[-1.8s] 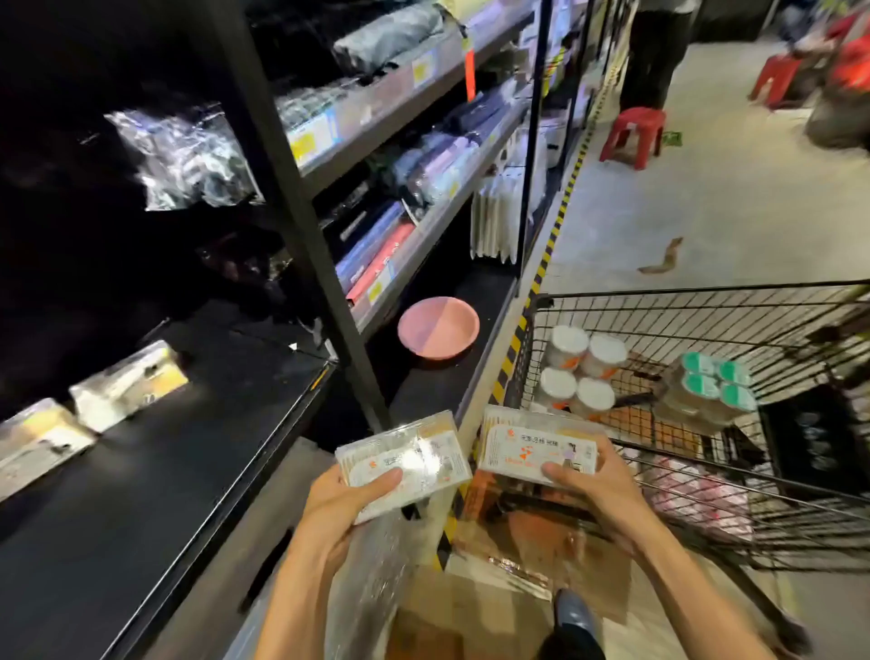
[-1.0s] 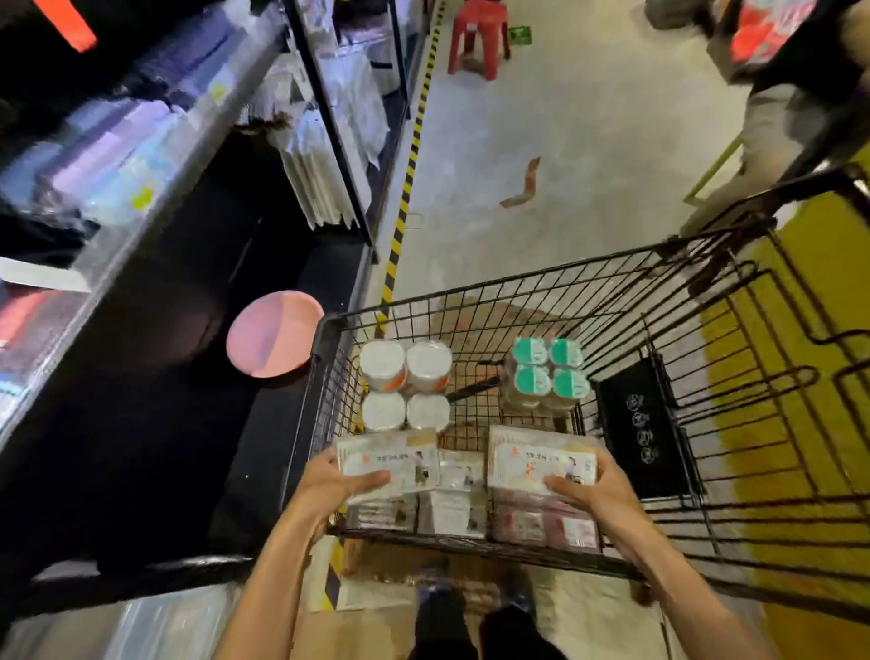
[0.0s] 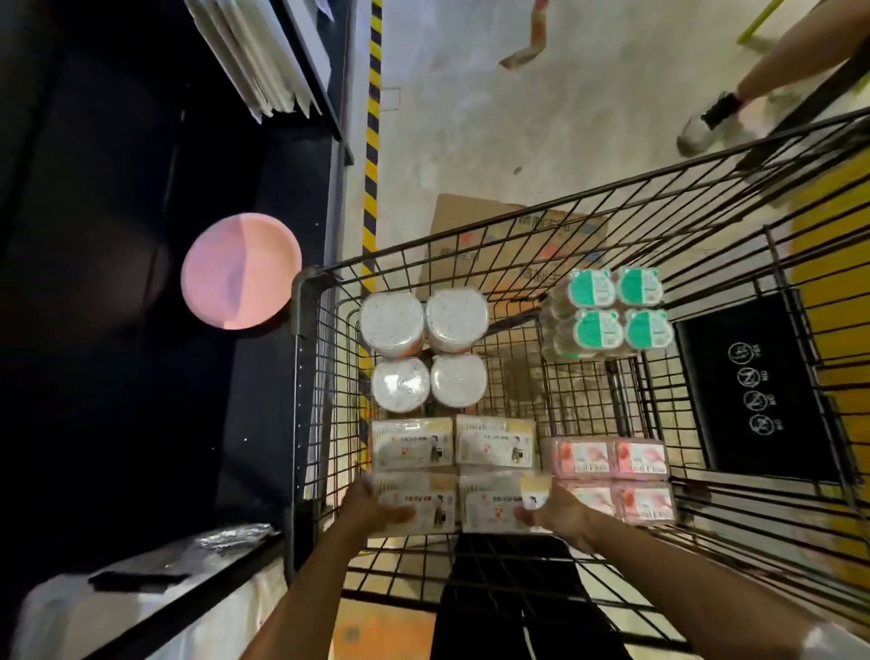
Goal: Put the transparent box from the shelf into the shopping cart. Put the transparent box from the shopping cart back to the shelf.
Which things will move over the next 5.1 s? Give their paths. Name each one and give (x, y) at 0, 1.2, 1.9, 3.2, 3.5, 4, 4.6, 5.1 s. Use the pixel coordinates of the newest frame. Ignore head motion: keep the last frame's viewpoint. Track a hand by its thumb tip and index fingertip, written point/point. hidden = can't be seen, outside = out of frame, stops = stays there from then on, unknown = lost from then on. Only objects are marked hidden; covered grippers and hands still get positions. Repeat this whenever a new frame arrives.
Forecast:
left hand: (410, 521)/(394, 491) (390, 495)/(376, 489) outside unknown
right hand: (512, 522)/(516, 495) (529, 512)/(531, 513) outside unknown

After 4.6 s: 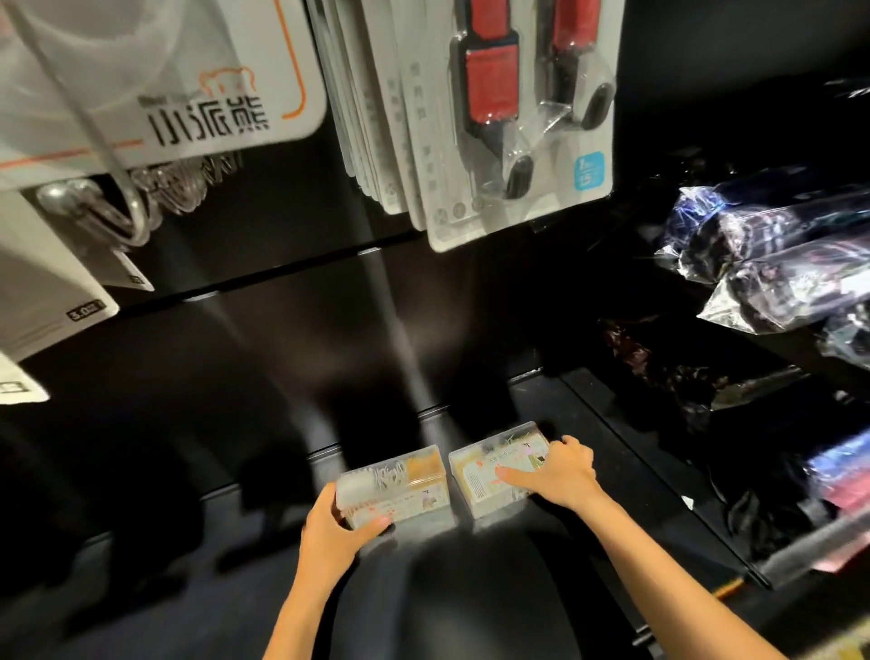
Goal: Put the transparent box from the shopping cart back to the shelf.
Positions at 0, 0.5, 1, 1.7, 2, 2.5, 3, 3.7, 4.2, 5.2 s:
transparent cotton swab box: (393, 490) (399, 485) (406, 485) outside outside outside outside outside outside outside
transparent cotton swab box: (500, 469) (507, 479) (523, 498) outside outside hidden outside outside outside outside
left hand: (385, 523)/(363, 487) (401, 517)/(376, 482) (412, 507)/(390, 479) outside outside outside outside outside outside outside
right hand: (496, 471)/(541, 455) (502, 492)/(525, 475) (525, 505)/(527, 495) outside outside unknown

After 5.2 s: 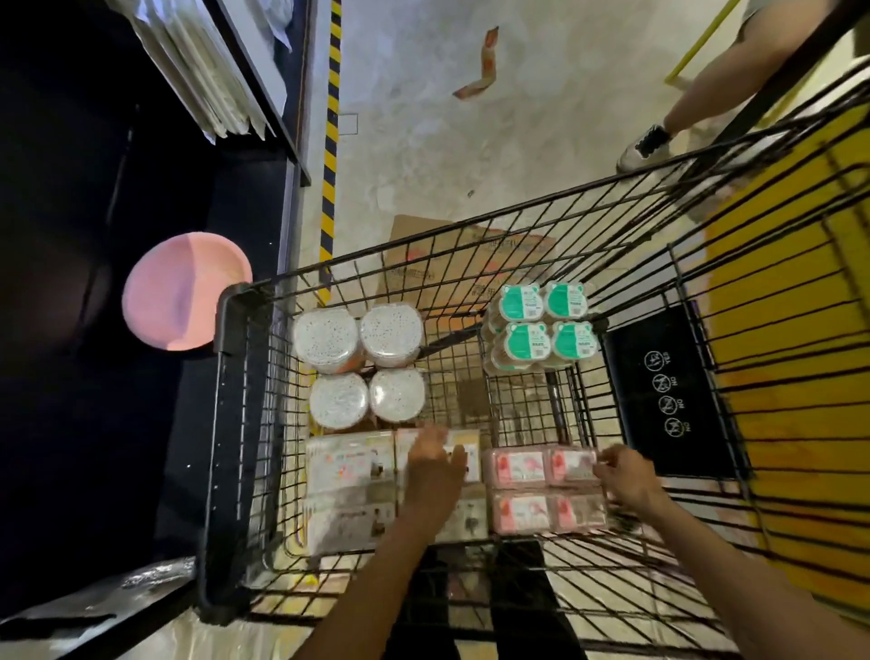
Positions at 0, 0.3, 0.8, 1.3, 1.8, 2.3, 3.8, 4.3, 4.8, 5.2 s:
pink dental floss box: (519, 467) (519, 467) (522, 465) (532, 455) (537, 437) (516, 431) (295, 542) hidden hidden hidden
pink dental floss box: (572, 465) (572, 465) (577, 464) (578, 462) (581, 459) (568, 461) (460, 393) hidden hidden hidden
left hand: (456, 440)/(450, 433) (527, 471)/(531, 467) (527, 477)/(513, 464) (533, 467)/(500, 446) (540, 449)/(520, 420) (520, 439)/(505, 422) (355, 578)/(306, 510) unknown
right hand: (591, 464)/(597, 466) (589, 492)/(593, 495) (579, 483)/(591, 476) (586, 482)/(596, 475) (562, 460)/(597, 467) (550, 467)/(590, 467) (443, 443)/(443, 361) unknown

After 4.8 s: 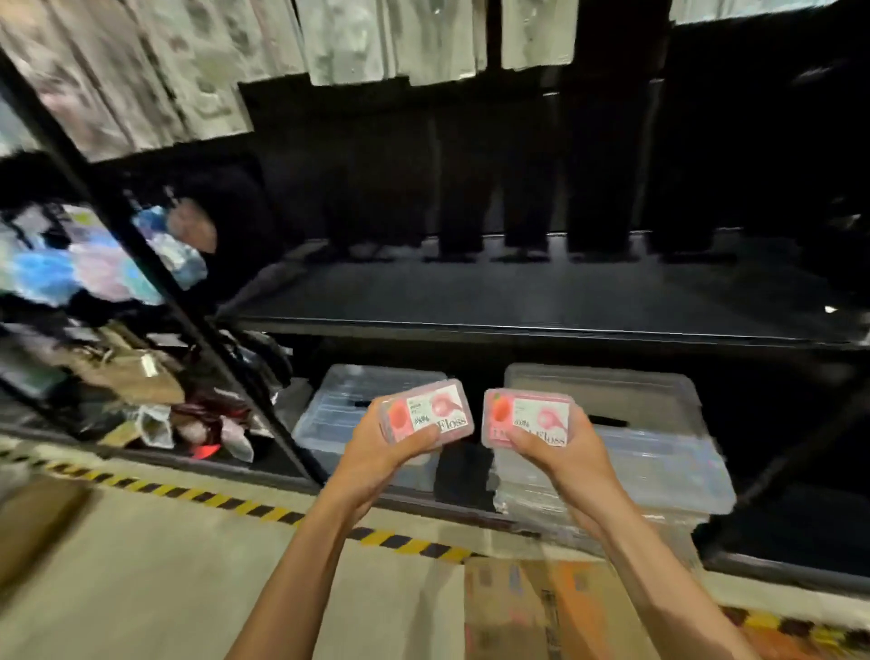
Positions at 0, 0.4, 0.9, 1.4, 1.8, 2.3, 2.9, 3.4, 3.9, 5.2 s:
pink dental floss box: (426, 415) (306, 375) (277, 286) (289, 257) (305, 261) (315, 255) stops
pink dental floss box: (527, 419) (389, 359) (347, 276) (323, 241) (318, 244) (320, 234) (319, 237) (336, 243) (343, 251) (346, 249)
left hand: (444, 433)/(418, 397) (320, 388)/(306, 362) (282, 290)/(280, 277) (292, 265)/(283, 253) (303, 269)/(297, 257) (310, 261)/(306, 251) (311, 258)/(304, 245) (298, 296)/(311, 290) stops
right hand: (503, 436)/(531, 400) (377, 376)/(399, 346) (340, 287)/(355, 271) (323, 252)/(335, 239) (317, 254)/(339, 246) (319, 242)/(343, 240) (317, 244)/(344, 244) (337, 254)/(358, 245) (341, 265)/(362, 254) (355, 264)/(373, 253)

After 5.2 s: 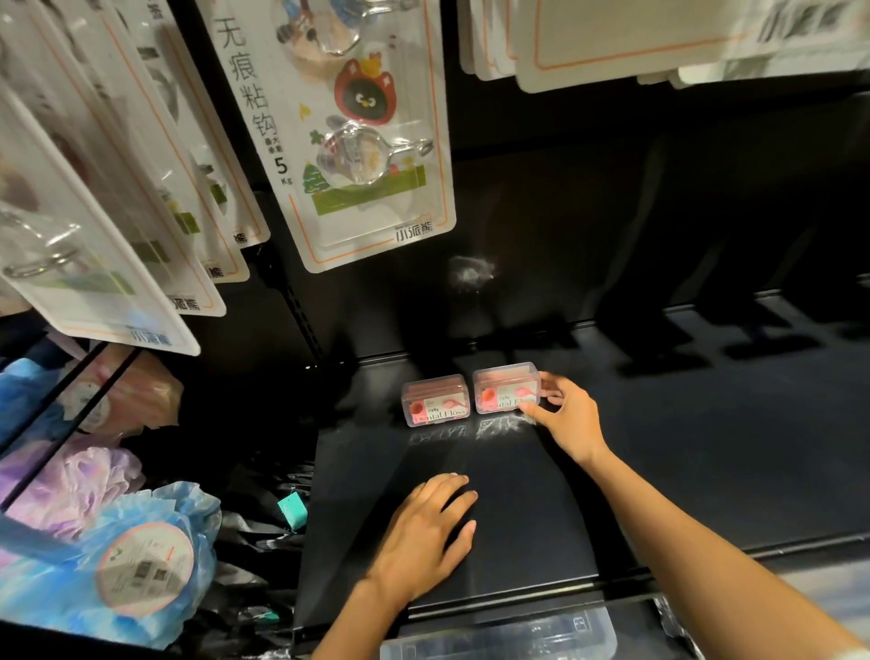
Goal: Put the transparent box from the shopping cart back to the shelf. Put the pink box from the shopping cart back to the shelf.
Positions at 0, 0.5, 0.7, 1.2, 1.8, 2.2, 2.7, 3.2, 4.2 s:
left hand: (475, 528)/(477, 504) (715, 554)/(690, 491) outside unknown
right hand: (520, 407)/(536, 378) (748, 533)/(744, 500) outside unknown

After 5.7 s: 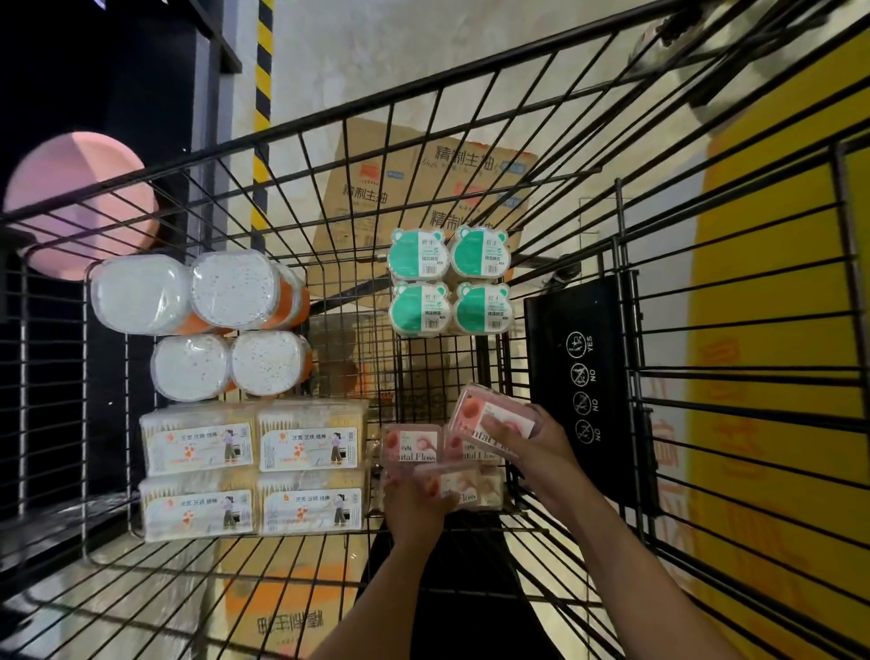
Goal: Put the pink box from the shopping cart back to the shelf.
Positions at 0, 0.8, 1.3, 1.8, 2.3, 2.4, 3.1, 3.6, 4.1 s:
pink dental floss box: (450, 484) (317, 427) outside hidden hidden hidden hidden hidden hidden
pink dental floss box: (493, 423) (470, 407) outside hidden hidden hidden hidden hidden hidden
left hand: (462, 497)/(438, 486) (329, 458)/(284, 407) outside unknown
right hand: (482, 423)/(494, 409) (447, 428)/(467, 367) outside unknown

